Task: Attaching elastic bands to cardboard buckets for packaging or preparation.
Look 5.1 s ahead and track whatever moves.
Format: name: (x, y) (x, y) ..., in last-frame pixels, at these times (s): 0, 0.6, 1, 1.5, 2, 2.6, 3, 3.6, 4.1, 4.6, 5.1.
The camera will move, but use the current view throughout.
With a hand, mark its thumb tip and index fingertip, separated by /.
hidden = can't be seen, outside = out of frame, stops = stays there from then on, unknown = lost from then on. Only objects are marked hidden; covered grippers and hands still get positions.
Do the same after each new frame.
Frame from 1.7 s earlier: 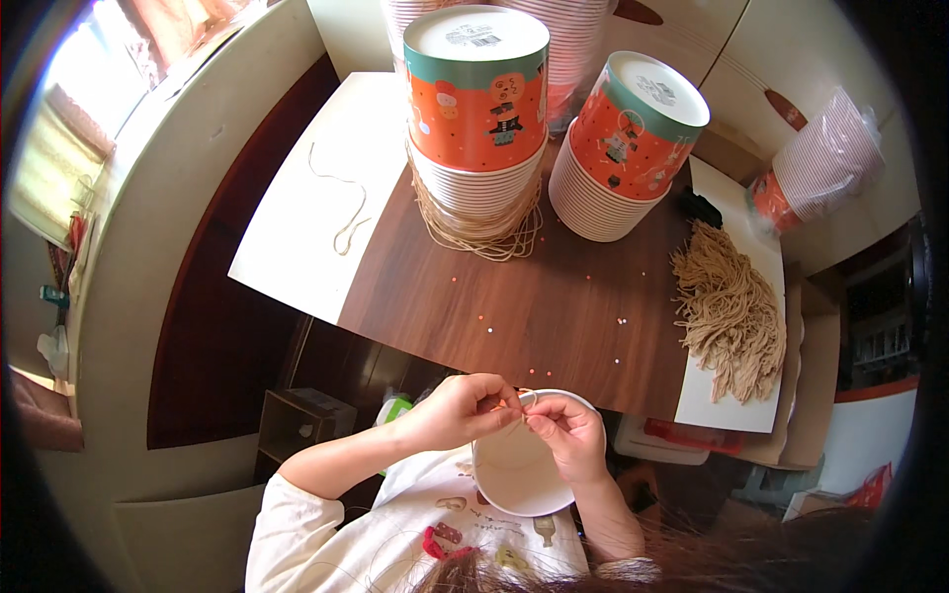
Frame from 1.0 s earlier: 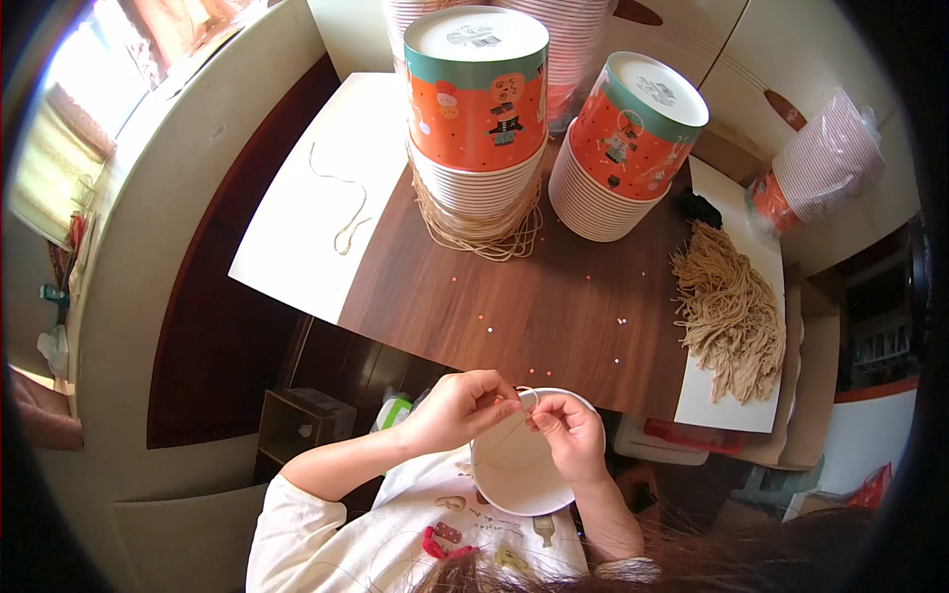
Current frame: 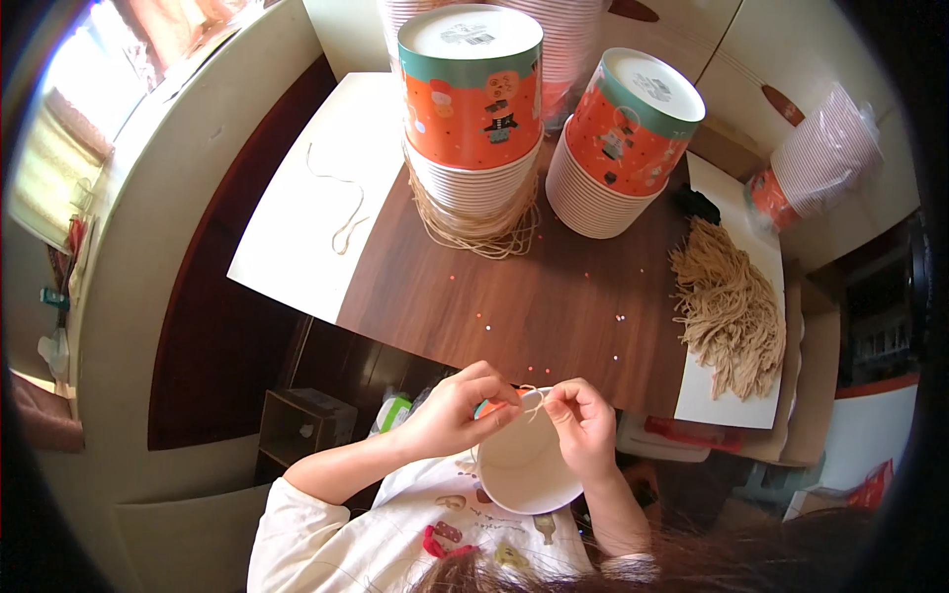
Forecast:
orange paper bucket with white interior: (528, 457) (533, 457) (532, 457) (533, 455) (529, 457) (539, 448) (529, 447) (525, 452) (542, 375) (568, 356) (567, 358)
piece of tan twine: (531, 403) (529, 389) (525, 393) (533, 388) (522, 390) (588, 477) (576, 476) (607, 416) (739, 377) (687, 361) (615, 294)
left hand: (516, 415)/(508, 407) (530, 407)/(523, 416) (518, 414)/(512, 421) (523, 397)/(523, 386) (517, 412)/(503, 408) (480, 478)/(480, 473) (468, 463)/(465, 457) (468, 458)/(467, 433) (594, 311)/(596, 309) (610, 302)/(616, 286) (602, 296)/(605, 281)
right hand: (549, 398)/(551, 401) (535, 382)/(542, 380) (530, 383)/(531, 381) (543, 378)/(545, 369) (534, 377)/(540, 367) (658, 477)/(704, 498) (611, 515)/(660, 505) (716, 415)/(755, 407) (854, 443)/(854, 441) (769, 369)/(771, 360) (627, 298)/(632, 289)

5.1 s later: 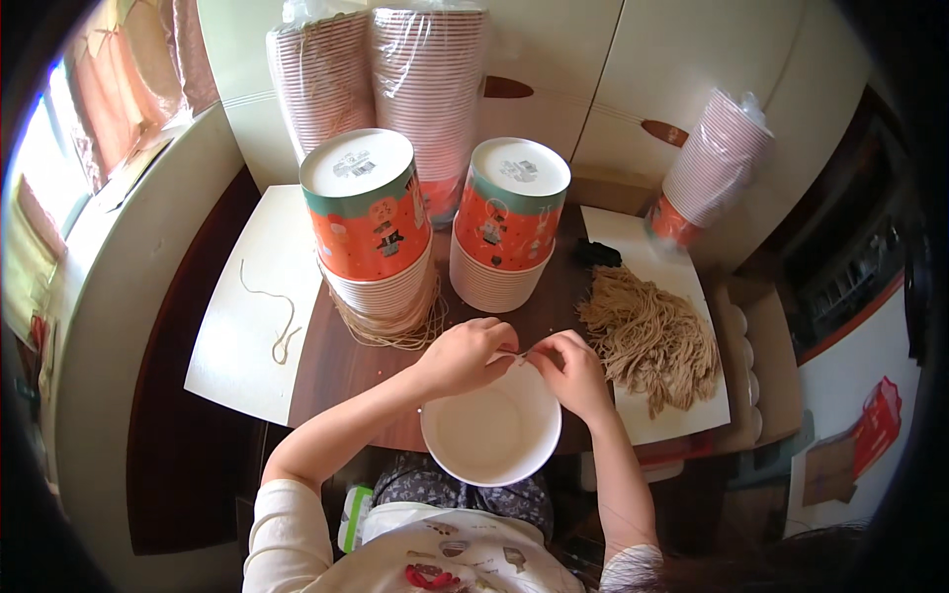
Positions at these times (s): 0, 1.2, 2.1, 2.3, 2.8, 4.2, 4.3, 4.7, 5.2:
orange paper bucket with white interior: (491, 420) (490, 412) (494, 441) (494, 441) (495, 441) (490, 420) (488, 416) (466, 407) (466, 414)
piece of tan twine: (522, 356) (500, 462) (465, 495) (464, 497) (463, 498) (437, 478) (441, 470) (454, 423) (456, 390)
left hand: (509, 361)/(509, 348) (476, 471)/(479, 466) (445, 485)/(440, 492) (446, 486)/(441, 492) (446, 486)/(443, 489) (399, 479)/(393, 480) (384, 469)/(382, 471) (381, 420)/(387, 424) (435, 421)/(441, 407)
right hand: (535, 357)/(539, 348) (502, 470)/(503, 452) (477, 494)/(479, 492) (478, 494)/(479, 492) (473, 494)/(476, 491) (519, 474)/(506, 444) (527, 462)/(513, 436) (490, 422)/(477, 406) (453, 395)/(435, 377)

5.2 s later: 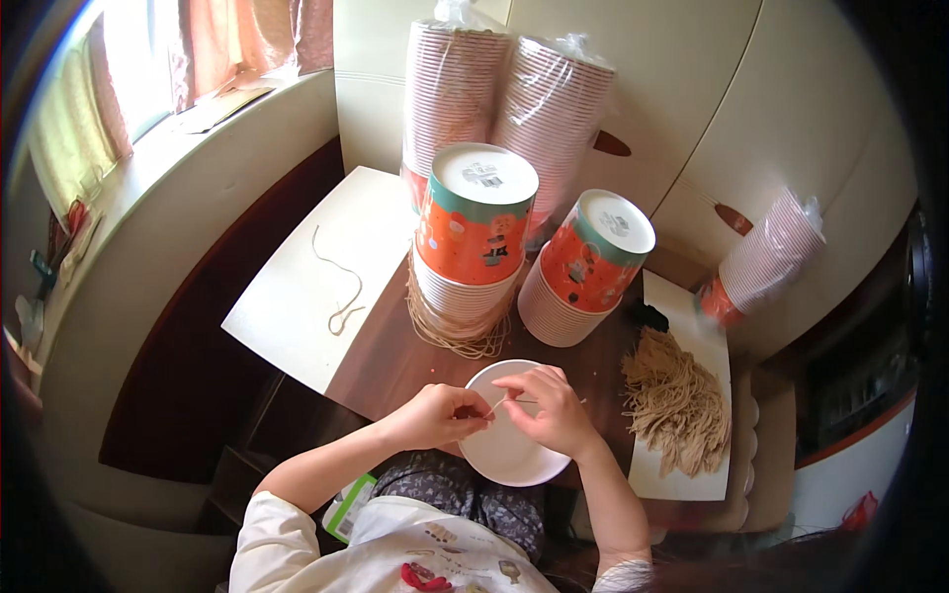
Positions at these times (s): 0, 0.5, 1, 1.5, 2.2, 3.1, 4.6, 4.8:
piece of tan twine: (512, 400) (509, 415) (498, 422) (503, 407) (498, 417) (483, 423) (477, 417) (477, 418)
left hand: (483, 424)/(490, 414) (483, 426)/(487, 430) (476, 424)/(479, 428) (468, 412)/(469, 419) (471, 425)/(470, 424) (463, 429)/(471, 420) (446, 425)/(449, 418) (448, 428)/(449, 421)
right hand: (507, 405)/(499, 384) (494, 440)/(500, 429) (487, 435)/(489, 427) (479, 468)/(483, 466) (469, 438)/(482, 430) (465, 434)/(470, 429) stops

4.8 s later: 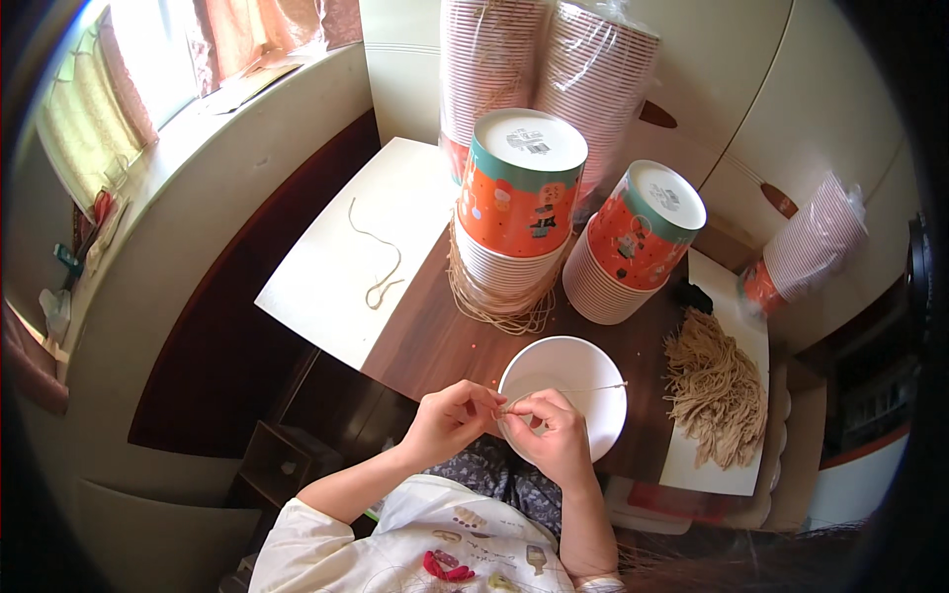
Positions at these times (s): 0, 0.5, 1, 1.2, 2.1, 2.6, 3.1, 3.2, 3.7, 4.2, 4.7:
piece of tan twine: (519, 400) (516, 402) (514, 403) (511, 411) (508, 412) (514, 414) (516, 416) (516, 417) (526, 420) stops
left hand: (487, 410)/(489, 403) (488, 411)/(486, 406) (489, 407)/(481, 400) (490, 408)/(482, 402) (495, 412)/(485, 405) (496, 412)/(487, 405) (502, 417)/(497, 406) (501, 418)/(497, 403) (514, 422)/(515, 418) (517, 414)/(518, 409) (516, 408)/(515, 401)
right hand: (510, 416)/(511, 409) (510, 417)/(513, 411) (513, 415)/(520, 409) (512, 421)/(519, 416) (510, 419)/(516, 416) (523, 422)/(533, 411) (525, 417)/(531, 414) (529, 415)/(536, 413) (537, 419)/(543, 415) stops

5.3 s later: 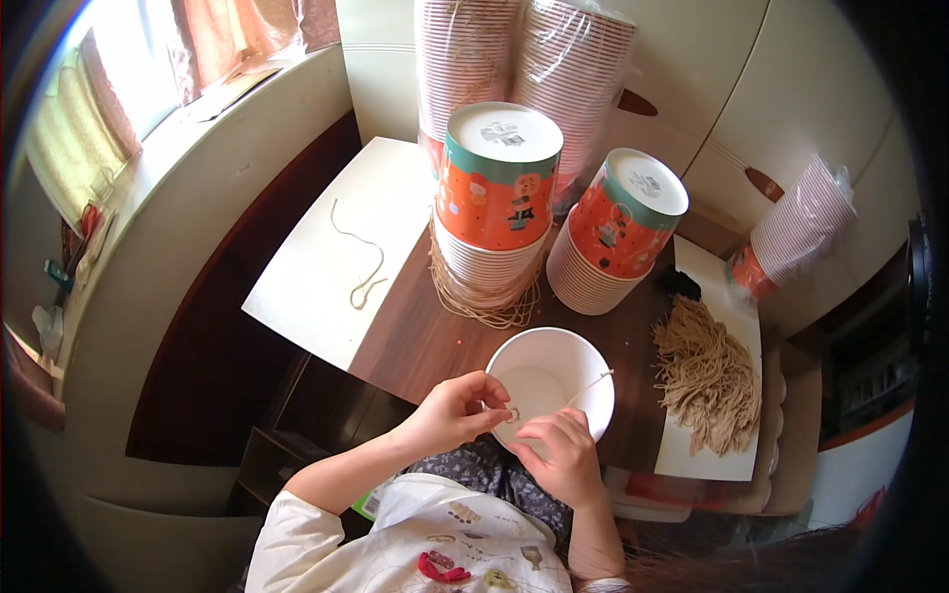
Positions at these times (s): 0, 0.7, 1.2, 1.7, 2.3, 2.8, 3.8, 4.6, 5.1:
right hand: (518, 439)/(526, 436) (516, 420)/(523, 417) (516, 423)/(523, 418) (515, 425)/(524, 420) (523, 420)/(530, 418) stops

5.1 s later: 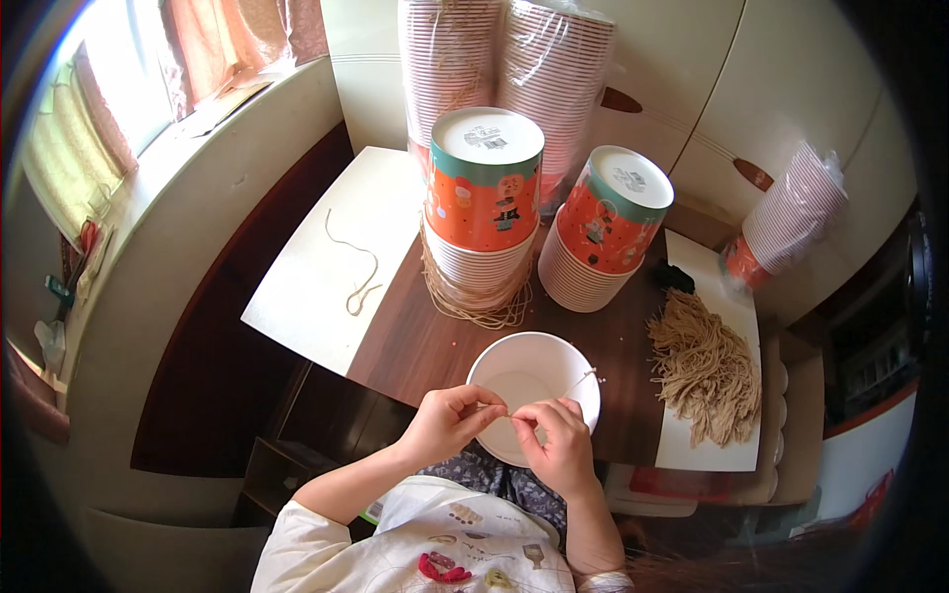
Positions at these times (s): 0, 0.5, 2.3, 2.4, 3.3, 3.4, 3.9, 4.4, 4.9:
piece of tan twine: (509, 415) (509, 416) (504, 412) (507, 408) (503, 417) (503, 416) (509, 419) (515, 405) (528, 397)
left hand: (499, 409)/(501, 408) (497, 407)/(495, 406) (490, 400)/(484, 407) (489, 399)/(484, 405) (491, 410)/(484, 407) (490, 412)/(483, 407) (491, 416)/(482, 407) (502, 413)/(502, 404) (468, 417)/(464, 413)
right hand: (517, 420)/(521, 418) (516, 421)/(522, 414) (504, 421)/(509, 409) (508, 419)/(512, 411) (517, 418)/(518, 413) (516, 421)/(520, 413) (520, 423)/(526, 408) (518, 405)/(522, 393) (560, 389)/(573, 383)

